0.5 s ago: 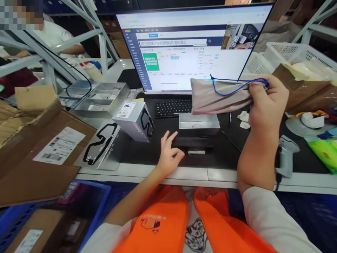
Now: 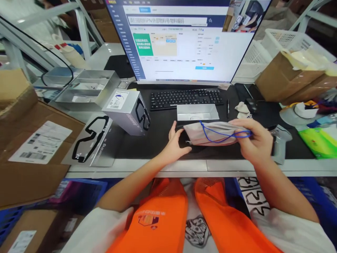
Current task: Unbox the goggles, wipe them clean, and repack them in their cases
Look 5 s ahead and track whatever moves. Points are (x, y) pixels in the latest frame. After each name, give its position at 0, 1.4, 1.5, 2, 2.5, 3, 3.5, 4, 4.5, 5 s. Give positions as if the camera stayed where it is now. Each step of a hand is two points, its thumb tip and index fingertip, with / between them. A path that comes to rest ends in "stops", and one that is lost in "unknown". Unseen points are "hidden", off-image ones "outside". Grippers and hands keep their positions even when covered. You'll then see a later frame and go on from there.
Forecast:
grey pouch with blue drawstring: (215, 134) hidden hidden (199, 135) (191, 136) (198, 137) (202, 137) hidden hidden hidden
black zippered goggle case: (197, 145) (198, 134) (201, 135) (202, 139) (193, 143) (199, 142) (201, 141) (205, 138) (203, 141) (202, 127)
left hand: (190, 149)/(186, 131) (211, 148)/(214, 142) (209, 144)/(211, 141) (189, 138)/(188, 139) (187, 146)/(188, 137) (193, 147)/(187, 142) (192, 152)/(197, 135) (194, 148)/(199, 126) (200, 134)/(200, 137) (178, 114)/(181, 115)
right hand: (234, 130)/(230, 125) (222, 142)/(215, 139) (225, 143)/(219, 132) (220, 136)/(216, 132) (204, 142)/(192, 138) (206, 151)/(205, 140) (216, 145)/(211, 139) (220, 138)/(226, 146) (194, 142)/(196, 138) (217, 132)/(218, 136)

